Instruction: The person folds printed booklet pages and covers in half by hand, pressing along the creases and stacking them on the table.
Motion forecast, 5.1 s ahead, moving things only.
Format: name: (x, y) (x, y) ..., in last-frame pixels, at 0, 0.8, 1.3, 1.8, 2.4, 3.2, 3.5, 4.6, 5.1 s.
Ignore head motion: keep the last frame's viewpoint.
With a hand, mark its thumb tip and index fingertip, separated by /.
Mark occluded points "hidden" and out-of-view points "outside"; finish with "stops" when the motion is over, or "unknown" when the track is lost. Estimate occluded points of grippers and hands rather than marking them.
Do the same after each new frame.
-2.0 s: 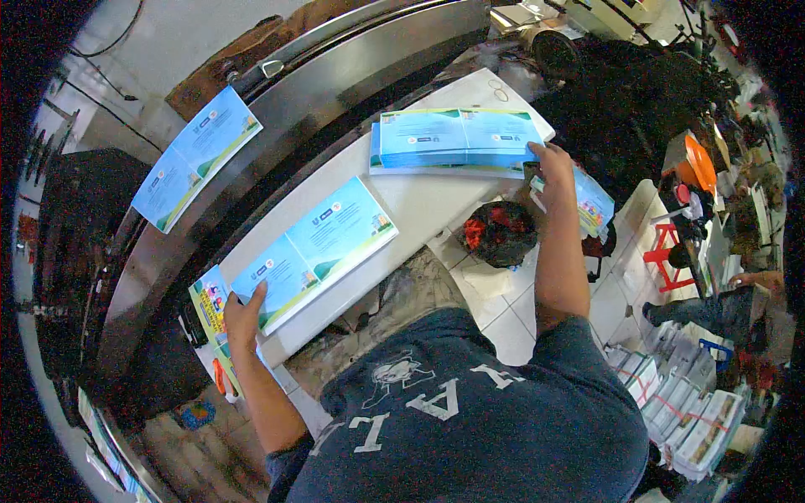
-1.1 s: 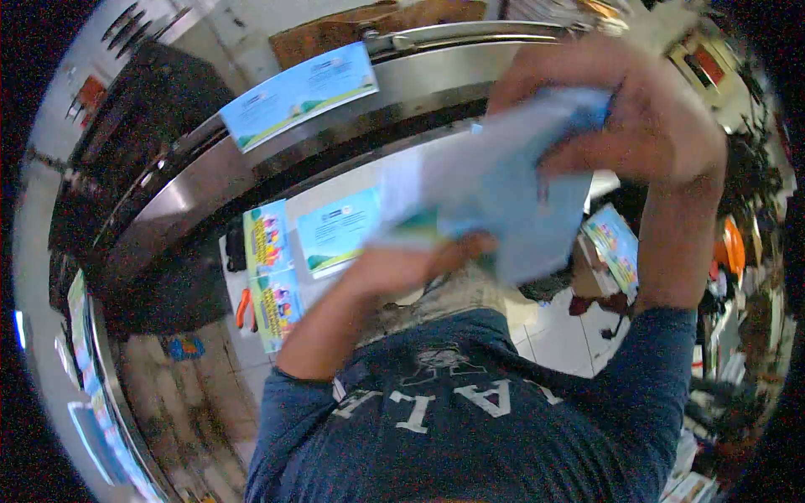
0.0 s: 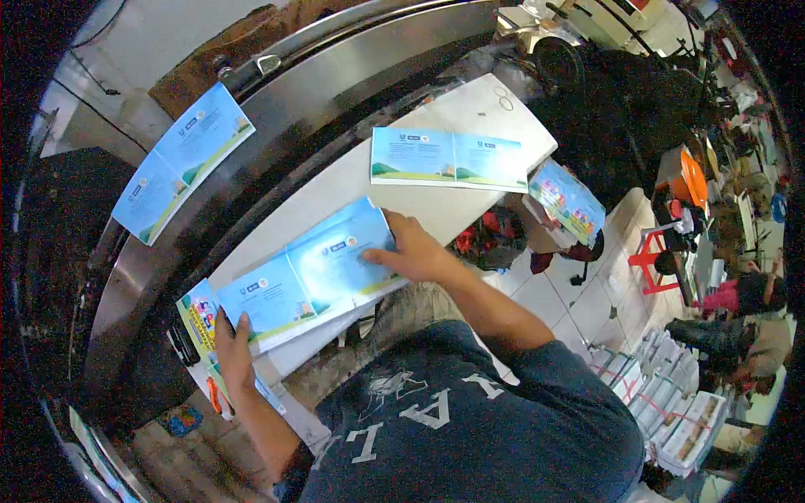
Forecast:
thick stack of blue booklets: (312, 287) (307, 264) (316, 276) (318, 282) (318, 281) (318, 279) (306, 268) (313, 261) (308, 261)
blue booklet with white pages: (450, 160) (450, 160) (450, 160) (450, 160) (450, 160) (450, 160) (450, 160) (517, 125) (458, 165)
left hand: (244, 318)/(223, 306) (264, 333)/(225, 311) (284, 346)/(251, 321) (287, 346)/(246, 320) (288, 343)/(236, 313) (281, 339)/(243, 321) (265, 325)/(236, 312) (264, 302)/(239, 310) (261, 304)/(216, 301)
right hand: (367, 269)/(380, 211) (382, 266)/(376, 178) (382, 279)/(382, 186) (384, 275)/(383, 188) (384, 282)/(383, 191) (381, 278)/(385, 191) (367, 256)/(369, 199) (594, 180)/(602, 172) (580, 207)/(597, 190)

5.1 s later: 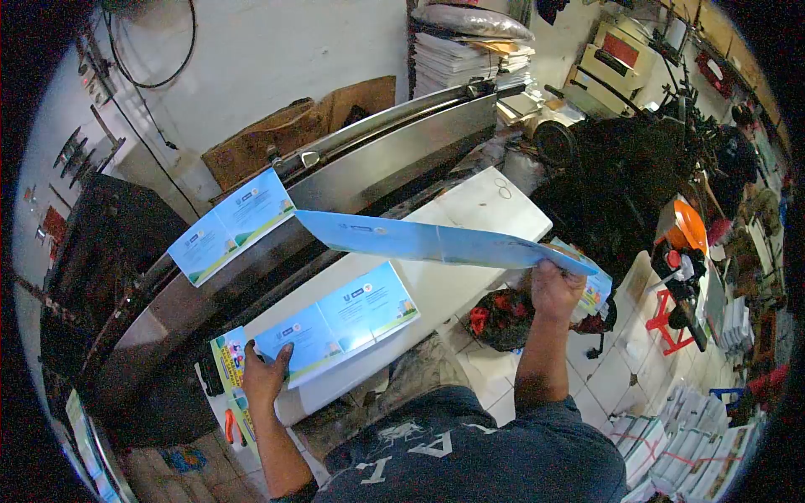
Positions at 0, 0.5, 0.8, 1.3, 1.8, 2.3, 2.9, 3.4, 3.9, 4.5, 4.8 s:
blue booklet with white pages: (443, 244) (426, 261) (425, 260) (336, 323) (346, 331) (372, 347) (348, 331) (337, 323) (342, 324) (335, 310) (334, 312)
left hand: (290, 349)/(250, 342) (286, 348)/(252, 344) (279, 348)/(250, 348) (265, 359)/(253, 351) (318, 500)/(309, 502) (361, 487)/(359, 490) (310, 449)/(310, 449) (328, 424)/(313, 408) (341, 383)/(318, 364) (358, 373)/(338, 354) (354, 376)/(341, 358)
right hand: (539, 266)/(550, 250) (530, 275)/(538, 259) (525, 276)/(537, 256) (383, 322)/(387, 276) (369, 357)/(329, 323) (368, 338)/(349, 331) (365, 354)/(331, 322) (358, 352)/(327, 316) (338, 295)/(323, 281) (322, 269)/(303, 257) (317, 273)/(301, 266)

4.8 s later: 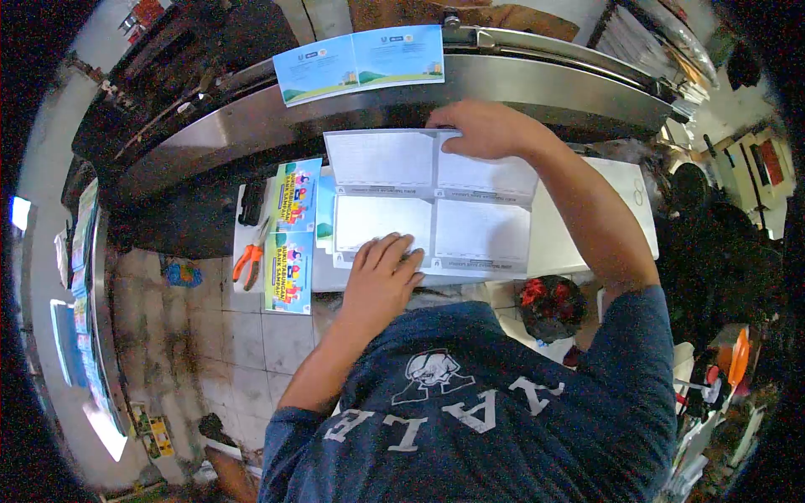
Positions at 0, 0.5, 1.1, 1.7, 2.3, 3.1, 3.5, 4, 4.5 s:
blue booklet with white pages: (433, 201) (425, 206) (433, 204) (413, 221) (413, 231) (425, 194) (428, 197) (422, 214) (409, 220)
left hand: (417, 279)/(416, 253) (419, 278)/(421, 255) (418, 278)/(417, 270) (407, 278)/(404, 254) (381, 311)/(377, 302) (416, 275)/(409, 241) (418, 267)/(411, 238) (420, 269)/(411, 237) (393, 247)/(405, 239)
right hand: (448, 148)/(431, 131) (449, 159)/(444, 150) (446, 152)/(438, 138) (452, 246)/(425, 241) (446, 275)/(432, 256) (440, 148)/(425, 129) (438, 152)/(431, 135) (417, 193)/(439, 173) (425, 223)/(428, 184)

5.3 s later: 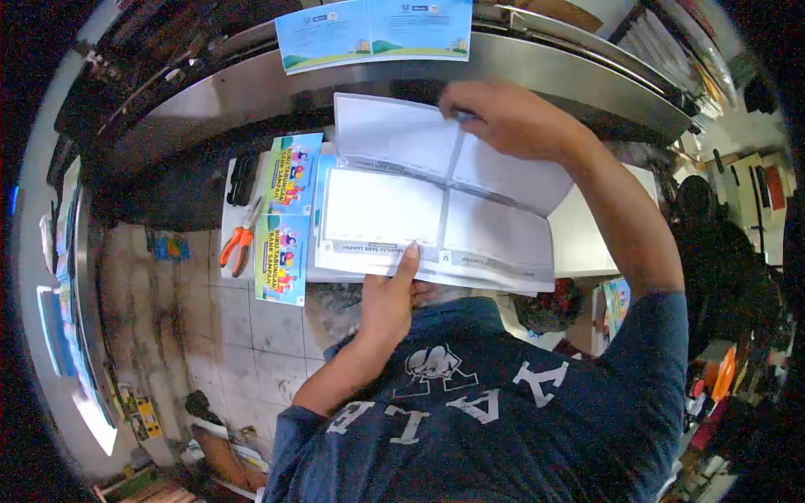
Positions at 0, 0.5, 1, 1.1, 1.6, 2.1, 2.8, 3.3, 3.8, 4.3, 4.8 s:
blue booklet with white pages: (444, 191) (443, 196) (439, 179) (439, 182) (433, 180) (434, 176) (440, 184) (435, 180) (430, 183) (431, 178) (427, 177)
left hand: (413, 247)/(413, 246) (400, 235)/(413, 237) (405, 238)/(419, 243) (408, 213)/(428, 208) (459, 258)/(444, 207) (423, 270)/(436, 235) (413, 224)/(425, 203) (442, 232)/(436, 203) (428, 214)/(403, 172) (375, 174)/(337, 148) (333, 149)/(329, 142)
right hand: (464, 132)/(444, 109) (496, 166)/(454, 116) (483, 139)/(459, 97) (478, 161)/(456, 113) (475, 136)/(453, 91) (477, 135)/(450, 97) (478, 154)/(449, 112) (479, 135)/(452, 100) (475, 133)/(452, 105) (478, 134)/(454, 107) (480, 134)/(459, 105)

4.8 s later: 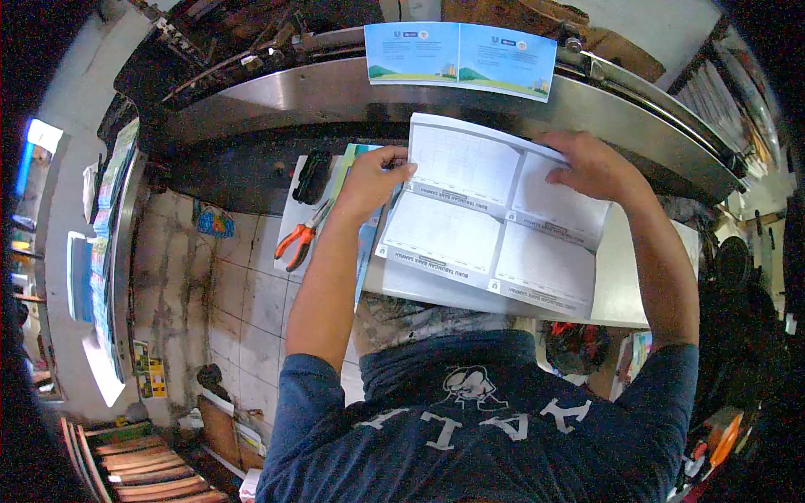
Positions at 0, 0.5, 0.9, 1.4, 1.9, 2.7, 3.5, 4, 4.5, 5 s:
blue booklet with white pages: (501, 214) (502, 211) (501, 212) (495, 255) (493, 256) (503, 216) (476, 229) (475, 252) (469, 242) (584, 159)
left hand: (415, 170)/(410, 161) (413, 168)/(410, 154) (403, 183)/(396, 162) (381, 224)/(369, 216) (410, 224)/(399, 203) (451, 249)/(427, 213) (353, 212)/(390, 199) (397, 275)/(385, 243) (263, 280)/(257, 255) (288, 392)/(289, 339)
right hand: (555, 181)/(539, 149) (557, 177)/(543, 145) (564, 181)/(553, 152) (532, 308)/(520, 284) (529, 311)/(519, 289) (550, 173)/(541, 151) (538, 312)/(526, 302) (532, 325)/(512, 305) (536, 314)/(514, 297) (679, 165)/(682, 143)

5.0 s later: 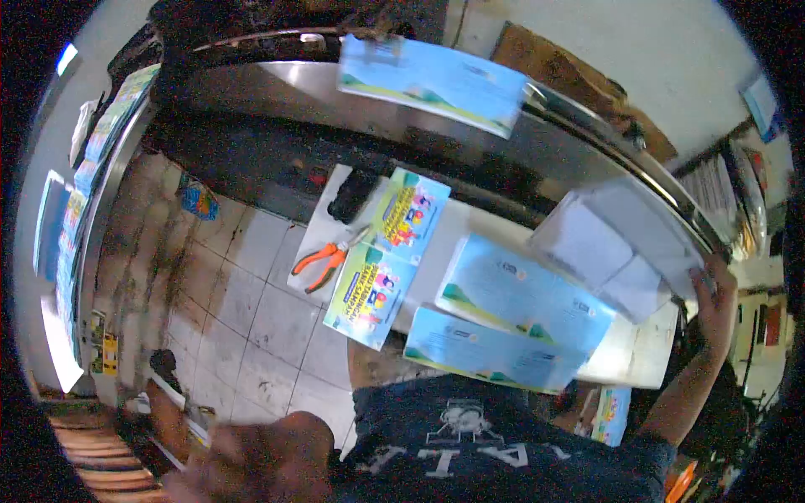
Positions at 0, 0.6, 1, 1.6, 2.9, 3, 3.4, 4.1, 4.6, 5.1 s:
thick stack of blue booklets: (526, 299) (526, 299) (526, 299) (526, 299) (526, 299) (526, 299) (530, 291) (516, 336) (548, 321) (548, 291)
blue booklet with white pages: (619, 245) (701, 86) (495, 100) (511, 106) stops
folded blue booklet: (491, 352) (493, 366) (501, 370) (544, 313) hidden hidden hidden hidden hidden hidden
left hand: (421, 470)/(452, 423) (452, 361)/(455, 336) (444, 360)/(452, 346) (535, 290)/(530, 272) (487, 333)/(536, 273) (488, 322)/(539, 268) (502, 328)/(535, 265) (556, 339)/(564, 303) (586, 349)/(581, 293) (562, 329)/(589, 283)
right hand: (696, 272)/(702, 256) (760, 145)/(762, 130) (525, 141)/(519, 128) (534, 377)/(565, 342) (552, 350)/(566, 291) (556, 348)/(569, 282) (595, 318)/(611, 295) (536, 377)/(524, 366) (576, 354)/(571, 340) (541, 404)/(540, 378)

